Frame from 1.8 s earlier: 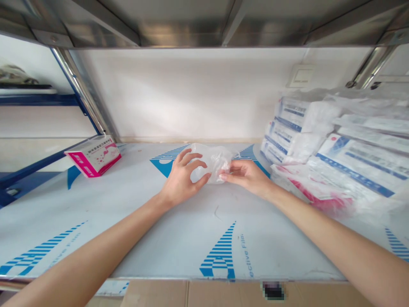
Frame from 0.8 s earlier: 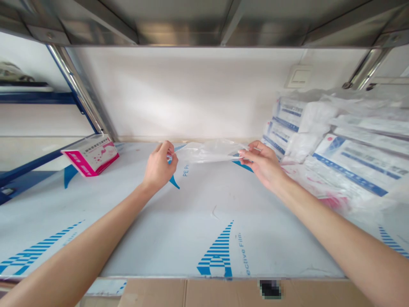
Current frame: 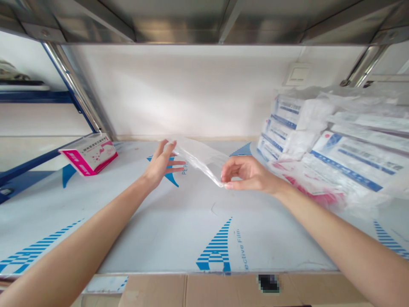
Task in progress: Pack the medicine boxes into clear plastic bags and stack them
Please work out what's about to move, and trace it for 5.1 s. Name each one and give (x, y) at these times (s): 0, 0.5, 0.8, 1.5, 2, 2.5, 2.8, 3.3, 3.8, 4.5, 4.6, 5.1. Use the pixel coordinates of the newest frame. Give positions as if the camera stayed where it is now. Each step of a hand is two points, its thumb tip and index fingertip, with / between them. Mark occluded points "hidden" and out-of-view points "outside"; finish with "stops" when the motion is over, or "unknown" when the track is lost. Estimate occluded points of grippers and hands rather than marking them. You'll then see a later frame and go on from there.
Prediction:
clear plastic bag: (201, 159) (206, 172) (202, 181) (203, 173) (204, 176) (204, 175) (204, 176) (198, 173) (194, 162) (199, 165) (198, 165) (197, 161)
left hand: (178, 143)/(174, 141) (184, 154)/(188, 138) (191, 157)/(191, 150) (184, 154)/(174, 151) (184, 156)/(177, 153) (182, 157)/(180, 155) (194, 166)/(195, 155) (193, 173)/(190, 159) (190, 153)/(189, 146) (206, 179)/(204, 161) (202, 176)/(204, 164) (222, 179)/(219, 168)
right hand: (227, 188)/(226, 179) (236, 148)/(238, 135) (225, 167)/(225, 149) (222, 164)/(222, 154) (224, 164)/(224, 158) (223, 167)/(220, 158) (213, 169)/(209, 156) (209, 171)/(207, 158) (197, 158)/(199, 148) (207, 167)/(206, 153) (214, 168)/(211, 156) (275, 176)/(267, 169)

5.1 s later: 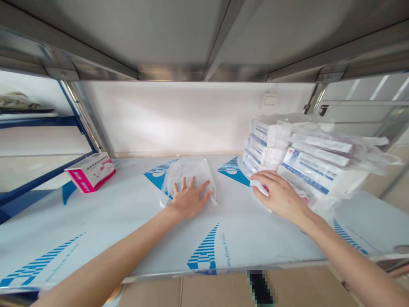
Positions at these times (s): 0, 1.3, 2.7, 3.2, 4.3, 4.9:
clear plastic bag: (189, 177) (178, 171) (190, 171) stops
clear plastic bag: (281, 188) (281, 188) (249, 197) (226, 196) (222, 189) (227, 211)
pink and white medicine box: (288, 191) (288, 191) (252, 198) (228, 198) (225, 199) (223, 193)
left hand: (211, 191)/(209, 182) (181, 179)/(181, 173) (239, 205)/(250, 182) (219, 194)/(227, 180) (217, 191)/(206, 194) (205, 210)/(205, 202)
right hand: (253, 187)/(247, 181) (200, 187)/(196, 184) (249, 204)/(241, 188) (228, 188)/(220, 181) (232, 195)/(236, 195) (237, 210)/(251, 214)

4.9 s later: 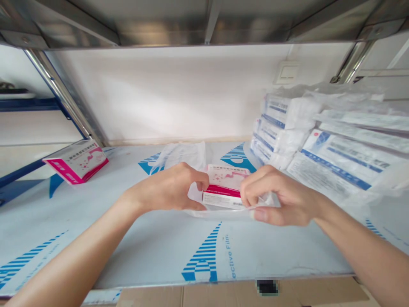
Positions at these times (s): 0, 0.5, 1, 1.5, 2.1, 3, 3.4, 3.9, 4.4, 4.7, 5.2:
clear plastic bag: (231, 209) (235, 204) (233, 198) (232, 197) (236, 205) (238, 195) stops
pink and white medicine box: (227, 185) (233, 186) (228, 180) (227, 181) (232, 186) (238, 154) (204, 143) (112, 168) (94, 164) (90, 162) (94, 162)
left hand: (204, 207)/(204, 197) (229, 197)/(226, 176) (224, 186)/(218, 171) (223, 198)/(222, 164) (222, 208)/(228, 168) (218, 176)/(204, 135) (210, 172)/(182, 109) (74, 152)/(100, 135) (61, 169)/(65, 152) (65, 170)/(65, 151) (123, 172)/(137, 164)
right hand: (248, 213)/(265, 218) (251, 207)/(242, 183) (232, 194)/(235, 179) (228, 170)/(220, 169) (228, 170)/(236, 176) (255, 152)/(246, 141) (212, 148)/(214, 120) (97, 181)/(98, 145) (76, 175)/(86, 150) (73, 179)/(87, 146) (172, 159)/(171, 153)

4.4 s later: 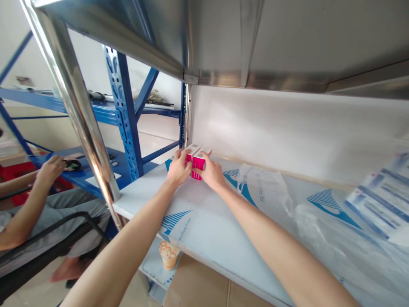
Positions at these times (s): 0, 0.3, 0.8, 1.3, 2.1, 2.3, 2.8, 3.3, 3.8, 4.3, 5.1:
clear plastic bag: (342, 247) (342, 247) (342, 247) (342, 247) (389, 254) (395, 274) (340, 255) (335, 232) (327, 223) (331, 226) (339, 218)
left hand: (189, 162)/(191, 151) (190, 163)/(191, 149) (244, 182)/(252, 179) (328, 220)/(339, 228) (337, 216)/(329, 203) (335, 219)/(331, 206) (318, 189)/(313, 194) (310, 186)/(289, 196) (309, 192)/(289, 182) (313, 192)/(302, 188) (324, 218)/(325, 209)
right hand: (194, 168)/(201, 152) (194, 171)/(203, 150) (301, 188)/(293, 181) (339, 224)/(322, 210) (352, 200)/(350, 204) (350, 208)/(351, 209) (380, 214)/(384, 204) (401, 203)/(397, 194) (389, 197)/(383, 191) (375, 256)/(364, 257) (379, 236)/(341, 200)

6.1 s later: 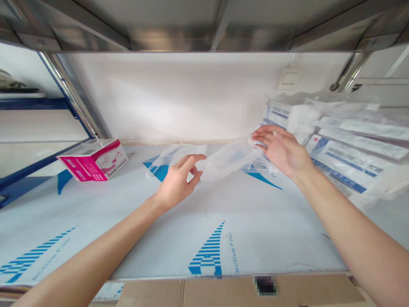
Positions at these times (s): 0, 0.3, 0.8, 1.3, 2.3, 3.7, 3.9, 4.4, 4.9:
clear plastic bag: (227, 159) (226, 162) (242, 151) (193, 191) (186, 144) (194, 168) (196, 175) (194, 173) (192, 170)
left hand: (198, 172)/(205, 161) (194, 172)/(201, 171) (201, 173)/(204, 170) (176, 141)/(172, 146) (173, 127)/(168, 111) (186, 153)/(185, 148) (192, 160)/(191, 151) (191, 164)/(189, 156) (181, 150)/(184, 151)
right hand: (271, 134)/(264, 131) (247, 150)/(249, 148) (289, 128)/(299, 114) (263, 129)/(251, 135) (210, 124)/(210, 122) (203, 153)/(201, 145) (193, 163)/(196, 152) (193, 169)/(198, 158) (200, 158)/(200, 155)

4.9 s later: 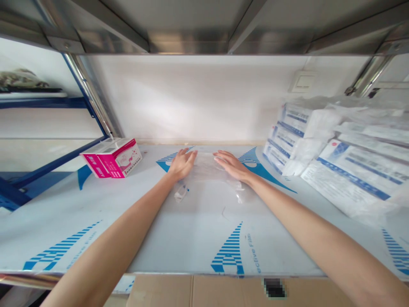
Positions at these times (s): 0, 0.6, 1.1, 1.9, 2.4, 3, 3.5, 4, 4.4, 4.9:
clear plastic bag: (207, 171) (197, 175) (197, 175) (197, 175) (197, 175) (197, 175) (197, 175) (208, 167) (197, 158) (200, 160)
pink and white medicine box: (120, 159) (120, 159) (120, 157) (112, 158) (116, 157) (113, 156) (106, 155) stops
pink and white medicine box: (100, 159) (100, 159) (98, 155) (103, 176) (105, 173) (99, 174) (100, 173) stops
left hand: (195, 151)/(196, 152) (155, 167)/(160, 165) (118, 161)/(104, 145) (97, 178)/(100, 159) (104, 180)/(83, 147) (104, 181)/(91, 152) (108, 163)/(113, 157) (194, 179)/(202, 171) (184, 167)/(191, 161) (193, 166)/(197, 157)
right hand: (214, 158)/(212, 155) (168, 170)/(160, 167) (119, 167)/(126, 149) (110, 149)/(120, 144) (112, 147)/(122, 143) (103, 144)/(120, 138) (130, 150)/(133, 151) (218, 179)/(214, 166) (208, 159)/(207, 154) (219, 166)/(216, 168)

